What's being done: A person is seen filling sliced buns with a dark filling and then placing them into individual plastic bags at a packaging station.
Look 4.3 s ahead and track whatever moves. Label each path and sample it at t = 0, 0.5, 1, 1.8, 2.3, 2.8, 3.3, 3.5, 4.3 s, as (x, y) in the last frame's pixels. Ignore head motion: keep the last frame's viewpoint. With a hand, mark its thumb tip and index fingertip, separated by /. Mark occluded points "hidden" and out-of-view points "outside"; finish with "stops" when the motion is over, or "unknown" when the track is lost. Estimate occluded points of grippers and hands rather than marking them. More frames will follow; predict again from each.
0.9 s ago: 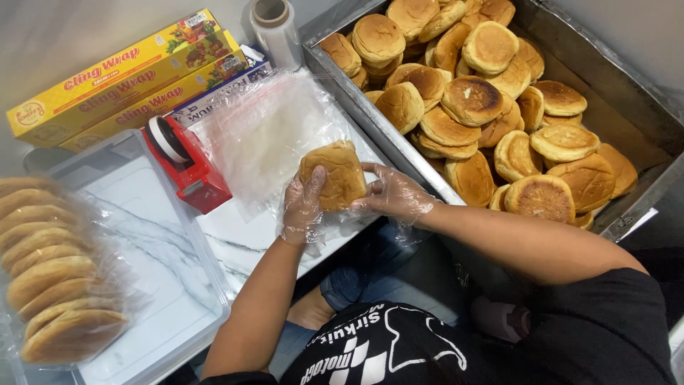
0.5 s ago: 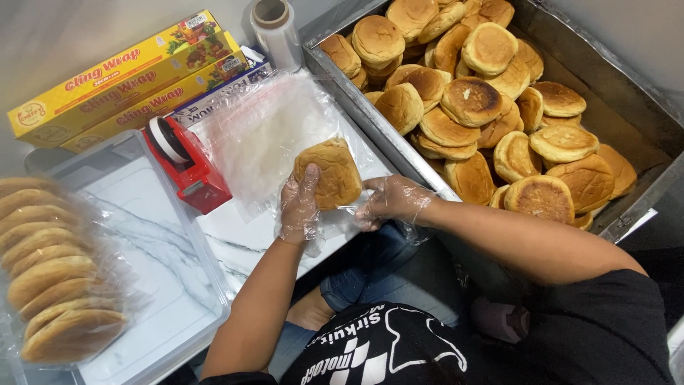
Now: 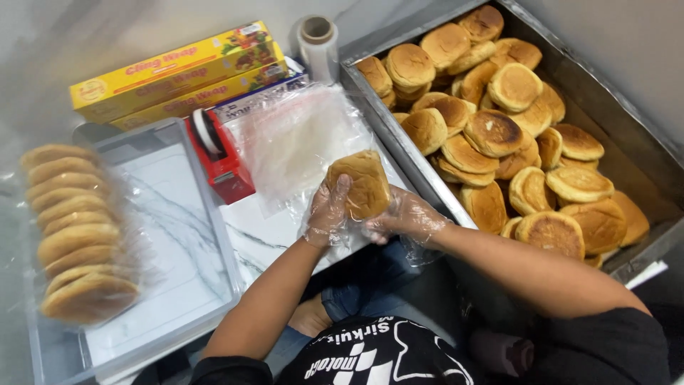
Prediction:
golden bun in a clear plastic bag: (358, 184) (359, 190) (350, 181) (64, 321) (93, 316) (101, 308) (95, 310) (85, 312) (78, 321)
left hand: (359, 166)/(360, 163) (376, 191)/(360, 169) (357, 181)/(341, 166) (93, 331)/(57, 303) (115, 336)/(110, 316) (103, 323)/(81, 301) (128, 299)/(108, 337) (155, 295)/(147, 308) (150, 311)/(145, 317)
right hand: (363, 228)/(364, 195) (361, 230)/(365, 199) (371, 214)/(377, 182) (375, 207)/(373, 186) (375, 206)/(373, 186) (372, 207)/(370, 189) stops

